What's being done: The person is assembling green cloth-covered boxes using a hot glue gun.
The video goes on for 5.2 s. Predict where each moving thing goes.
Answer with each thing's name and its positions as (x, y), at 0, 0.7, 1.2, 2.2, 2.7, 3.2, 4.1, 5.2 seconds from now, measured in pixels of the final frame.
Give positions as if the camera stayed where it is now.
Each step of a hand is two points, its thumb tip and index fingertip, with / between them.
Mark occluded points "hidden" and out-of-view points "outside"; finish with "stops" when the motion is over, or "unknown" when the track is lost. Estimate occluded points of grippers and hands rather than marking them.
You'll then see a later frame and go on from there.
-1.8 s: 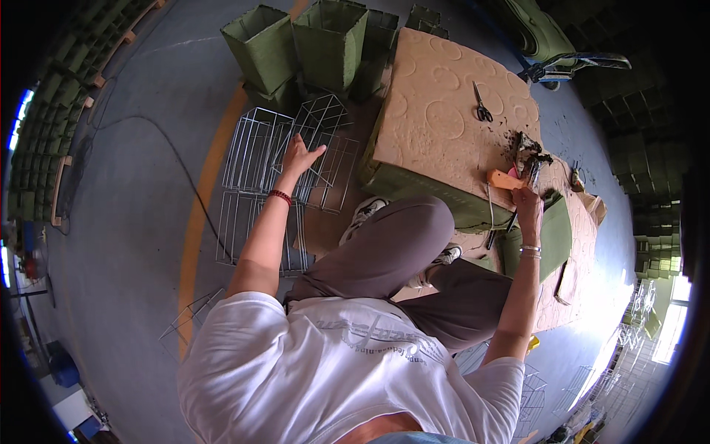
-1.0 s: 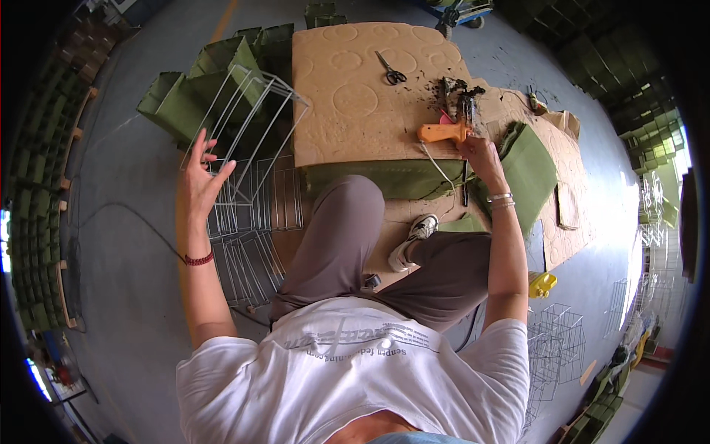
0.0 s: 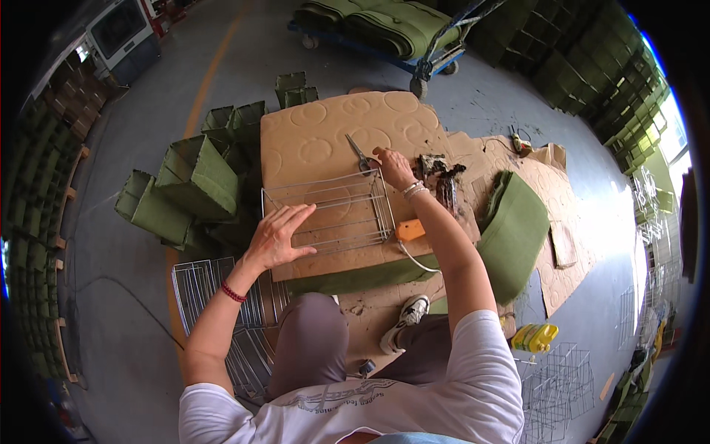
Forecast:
metal wire box frame: (327, 213) (331, 201) (333, 209) (316, 205) (319, 204) (321, 206) (330, 206) (339, 210)
green cloth sheet: (515, 233) (515, 233) (515, 233) (515, 233) (521, 242) (521, 242) (528, 241) (526, 257)
black scissors: (364, 159) (369, 139) stops
left hand: (312, 253)/(312, 206) (315, 237)/(308, 191) (305, 193)/(303, 180) (280, 199)/(279, 186) (287, 200)/(285, 186) (292, 200)/(289, 187) (299, 203)/(298, 189) (321, 199)/(316, 185)
right hand: (371, 165)/(374, 155) (428, 161)/(431, 151) (485, 317)/(484, 318) (496, 301)/(490, 301) (505, 300)/(508, 300) (506, 300)/(506, 302) (520, 288)/(521, 289) (546, 258)/(543, 258)

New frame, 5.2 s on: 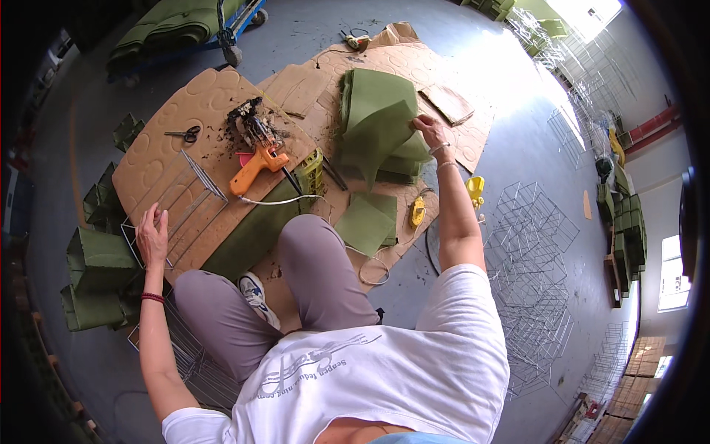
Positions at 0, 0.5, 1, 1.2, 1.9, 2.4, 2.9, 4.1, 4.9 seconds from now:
metal wire box frame: (180, 211) (167, 221) stops
green cloth sheet: (379, 133) (348, 186) (348, 180) (346, 184) (183, 45) (127, 197) (152, 209) (119, 132) (160, 161)
green cloth sheet: (369, 153) (351, 222) (358, 217) (361, 222) (330, 145) stops
left hand: (163, 213)/(156, 205) (367, 186)/(377, 170) (378, 193)/(377, 191) (362, 154)/(359, 156) (97, 89)/(112, 76) (127, 285)/(132, 269) (104, 254)/(122, 251) (139, 105)/(142, 106) (148, 132)/(164, 128)
right hand: (412, 121)/(411, 123) (386, 180)/(385, 175) (375, 215)/(379, 201) (379, 219)/(379, 215) (266, 92)/(268, 83) (127, 178)/(133, 164) (178, 180)/(176, 149) (141, 123)/(128, 148) (161, 150)/(166, 128)

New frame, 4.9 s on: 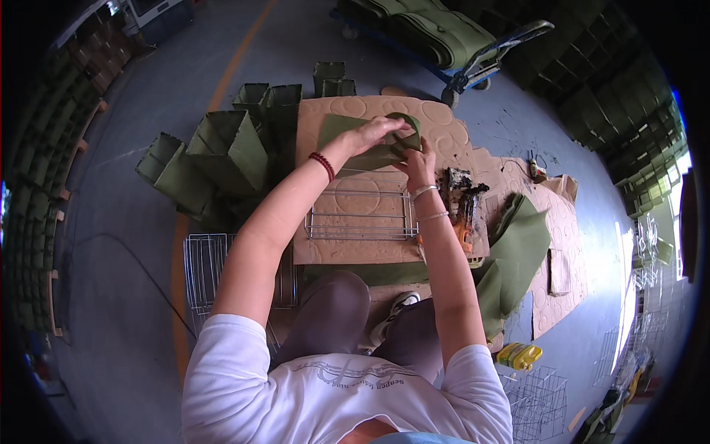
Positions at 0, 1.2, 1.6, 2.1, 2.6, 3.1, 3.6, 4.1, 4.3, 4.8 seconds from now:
green cloth sheet: (369, 141) (370, 149) (380, 147) (371, 153) (357, 169) (359, 175) (357, 178) (360, 183) (359, 178) (357, 170)
left hand: (404, 122)/(410, 130) (333, 137)/(313, 146) (321, 161)/(320, 169) (316, 155)/(314, 144) (302, 190)/(296, 174) (305, 191)/(299, 175) (305, 190)/(290, 178) (292, 185)/(296, 190) (292, 145)/(293, 158) (302, 154)/(300, 148)
right hand: (399, 147)/(411, 131) (412, 152)/(411, 148) (423, 150)/(420, 147) (418, 155)/(423, 151) (411, 155)/(413, 151) (422, 150)/(422, 156) (422, 198)/(433, 187) (423, 208)/(426, 213) (425, 208)/(427, 214) (425, 199)/(426, 204)

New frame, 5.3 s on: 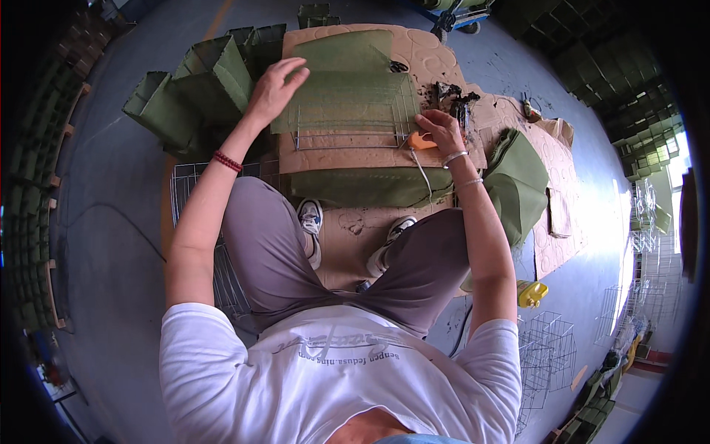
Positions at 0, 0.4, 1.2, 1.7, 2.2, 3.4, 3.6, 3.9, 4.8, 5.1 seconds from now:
orange hot glue gun: (426, 140) (426, 140) (426, 140) (426, 140) (426, 140) (426, 140) (426, 140) (426, 140) (462, 121) (506, 114)
green cloth sheet: (343, 85) (343, 87) (345, 83) (344, 80) (345, 81) (340, 80) (344, 79) (347, 79) (359, 79) (347, 81)
left hand: (306, 74)/(300, 60) (335, 143)/(340, 87) unknown
right hand: (416, 116)/(418, 117) (418, 118)/(420, 118) (413, 74)/(408, 87) (412, 83)/(410, 89) (418, 69)/(409, 82) (361, 105)/(380, 74) (359, 119)/(373, 86) (465, 101)/(462, 106) (443, 110)/(442, 115) (489, 126)/(496, 118)

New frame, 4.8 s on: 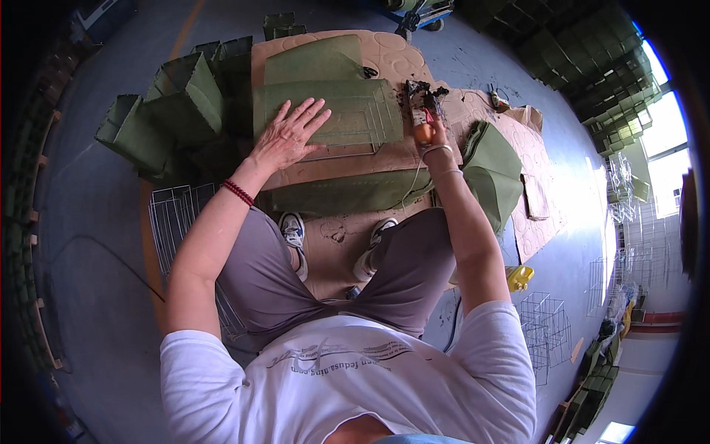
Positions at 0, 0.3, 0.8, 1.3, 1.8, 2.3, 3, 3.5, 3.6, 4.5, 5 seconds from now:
orange hot glue gun: (424, 120) (460, 109) (421, 179) (320, 189) (306, 188) (305, 185) (305, 186) (306, 186) (310, 186) (323, 188) (317, 188)
green cloth sheet: (322, 92) (310, 95) (310, 83) (312, 72) (318, 87) (319, 87) (317, 87) (315, 83) (316, 82) (308, 78) (307, 78)
left hand: (297, 152)/(301, 113) (314, 148)/(316, 112) (309, 119)/(310, 104) (295, 101)/(288, 102) (294, 97)/(286, 102) (292, 95)/(285, 100) (291, 95)/(286, 99) stops
right hand: (403, 110)/(402, 116) (450, 120)/(455, 111) (426, 169)/(435, 149) (308, 213)/(306, 200) (297, 209)/(295, 202) (298, 205)/(296, 202) (298, 207)/(298, 200) (297, 208)/(298, 199) (299, 207)/(300, 198) (312, 205)/(313, 199) (307, 207)/(307, 200)

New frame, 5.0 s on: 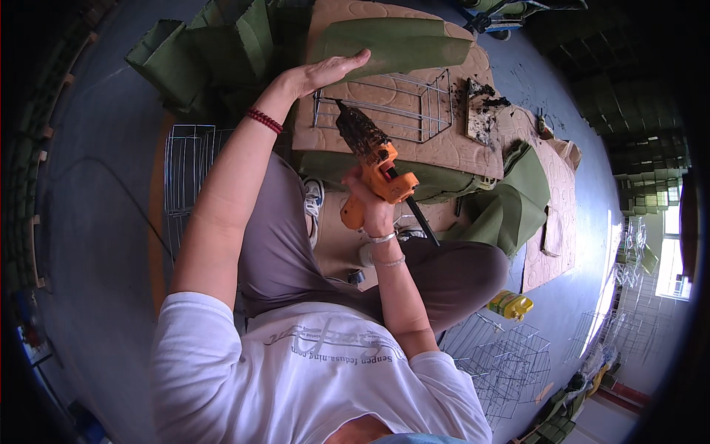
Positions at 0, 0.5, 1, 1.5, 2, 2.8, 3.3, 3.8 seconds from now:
orange hot glue gun: (378, 166) (391, 172) (364, 160) (390, 172) (399, 178) (401, 178) (395, 173) (410, 180)
right hand: (350, 181)/(353, 173) (364, 183)/(366, 176) (340, 179)/(343, 169) (362, 182)/(366, 175) (371, 187)/(376, 177) (371, 186)/(377, 177) (367, 182)/(370, 177) (379, 187)/(384, 180)

